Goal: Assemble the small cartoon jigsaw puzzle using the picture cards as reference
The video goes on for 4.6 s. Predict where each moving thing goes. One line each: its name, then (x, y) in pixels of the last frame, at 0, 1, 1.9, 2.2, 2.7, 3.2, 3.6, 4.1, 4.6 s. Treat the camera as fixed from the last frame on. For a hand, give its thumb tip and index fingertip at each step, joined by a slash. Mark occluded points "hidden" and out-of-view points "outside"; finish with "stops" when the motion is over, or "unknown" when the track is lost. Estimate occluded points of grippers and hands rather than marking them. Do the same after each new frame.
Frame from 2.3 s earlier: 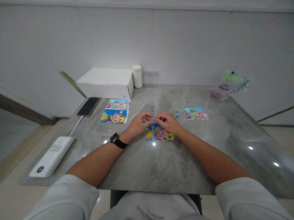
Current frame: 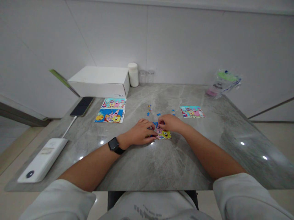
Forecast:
blue and pink jigsaw piece: (158, 126) (156, 118) (152, 122) (155, 124) (157, 126) stops
left hand: (156, 140)/(159, 137) (153, 128)/(153, 128) (153, 123)/(151, 124) (152, 125)/(152, 125) (156, 139)/(159, 136) stops
right hand: (160, 126)/(160, 126) (157, 119)/(158, 120) (154, 123)/(152, 122) (158, 124)/(157, 125) (159, 126)/(159, 127) (159, 126)/(158, 126) (159, 125)/(159, 125) stops

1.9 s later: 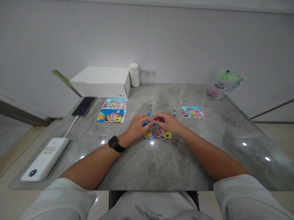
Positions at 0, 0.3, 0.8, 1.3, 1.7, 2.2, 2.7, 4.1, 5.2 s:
blue and pink jigsaw piece: (153, 122) (156, 124) (158, 126) stops
left hand: (153, 123)/(152, 124) (153, 125)/(152, 125) (157, 139)/(159, 137) stops
right hand: (155, 123)/(152, 122) (159, 124)/(158, 125) (160, 126)/(159, 127) (160, 126)/(159, 126) (160, 125)/(160, 125) (161, 124)/(160, 125) (163, 125)/(159, 126) (161, 121)/(157, 122) (162, 124)/(160, 125)

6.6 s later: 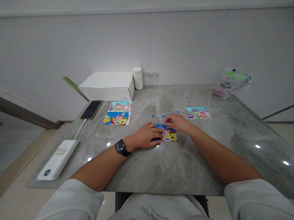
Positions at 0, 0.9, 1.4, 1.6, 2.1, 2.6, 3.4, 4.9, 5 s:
multicoloured jigsaw piece: (155, 111) (155, 111) (155, 111) (155, 111) (155, 111) (155, 111) (155, 111) (158, 128) (159, 128)
left hand: (161, 143)/(164, 139) (154, 131)/(155, 127) (149, 141)/(149, 132) (150, 141)/(150, 133) (151, 135)/(152, 129) (149, 114)/(149, 113) (153, 113)/(154, 112) (155, 128)/(157, 127) (156, 129)/(157, 129)
right hand: (166, 125)/(166, 125) (176, 129)/(175, 128) (174, 138)/(171, 132) (174, 138)/(172, 132) (174, 136)/(172, 131) (178, 127)/(176, 127) (180, 126)/(177, 126) (162, 129)/(163, 132) (162, 129)/(163, 132)

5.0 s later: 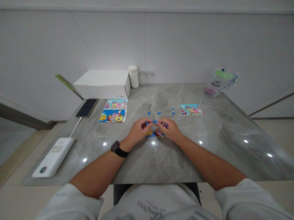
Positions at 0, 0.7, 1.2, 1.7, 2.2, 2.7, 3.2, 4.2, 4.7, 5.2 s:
multicoloured jigsaw piece: (154, 123) (154, 125) (154, 126) (154, 127) (152, 131) (152, 129) (151, 124) (153, 129) stops
left hand: (152, 125)/(152, 124) (152, 126)/(151, 128) (152, 127)/(152, 129) (153, 128)/(153, 129) (152, 135)/(153, 137) (152, 132)/(153, 133) (151, 126)/(150, 128) (154, 141)/(158, 138) stops
right hand: (157, 124)/(158, 127) (157, 125)/(157, 126) (159, 125)/(155, 125) (156, 129)/(154, 128) (158, 125)/(157, 125) (158, 125)/(155, 125) (153, 124)/(150, 119) (157, 127)/(154, 127) stops

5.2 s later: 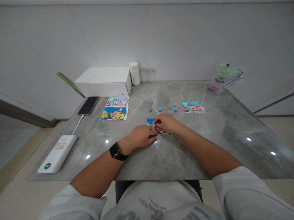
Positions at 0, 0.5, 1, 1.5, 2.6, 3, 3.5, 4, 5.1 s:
right hand: (157, 125)/(155, 125) (156, 126)/(155, 125) (156, 127)/(156, 126) (159, 123)/(158, 122) (160, 123)/(158, 124) (159, 124)/(159, 125) (160, 124)/(159, 124) (161, 122)/(160, 122) (156, 102)/(154, 100)

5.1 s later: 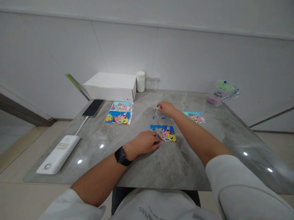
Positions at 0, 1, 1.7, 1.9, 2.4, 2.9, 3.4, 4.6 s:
yellow patterned jigsaw piece: (156, 109) (164, 114) (159, 128) (158, 131) stops
left hand: (159, 146)/(162, 142) (159, 146)/(162, 143) (159, 145)/(162, 143) (159, 146)/(162, 143) (159, 146)/(162, 144) (159, 146)/(162, 143) (159, 146)/(163, 142) (147, 125)/(149, 125)
right hand: (159, 110)/(157, 108) (165, 114)/(163, 113) (162, 130)/(159, 130) (161, 131)/(158, 132) (160, 131)/(157, 131) (160, 131)/(157, 131) (167, 123)/(165, 124) (187, 115)/(186, 116)

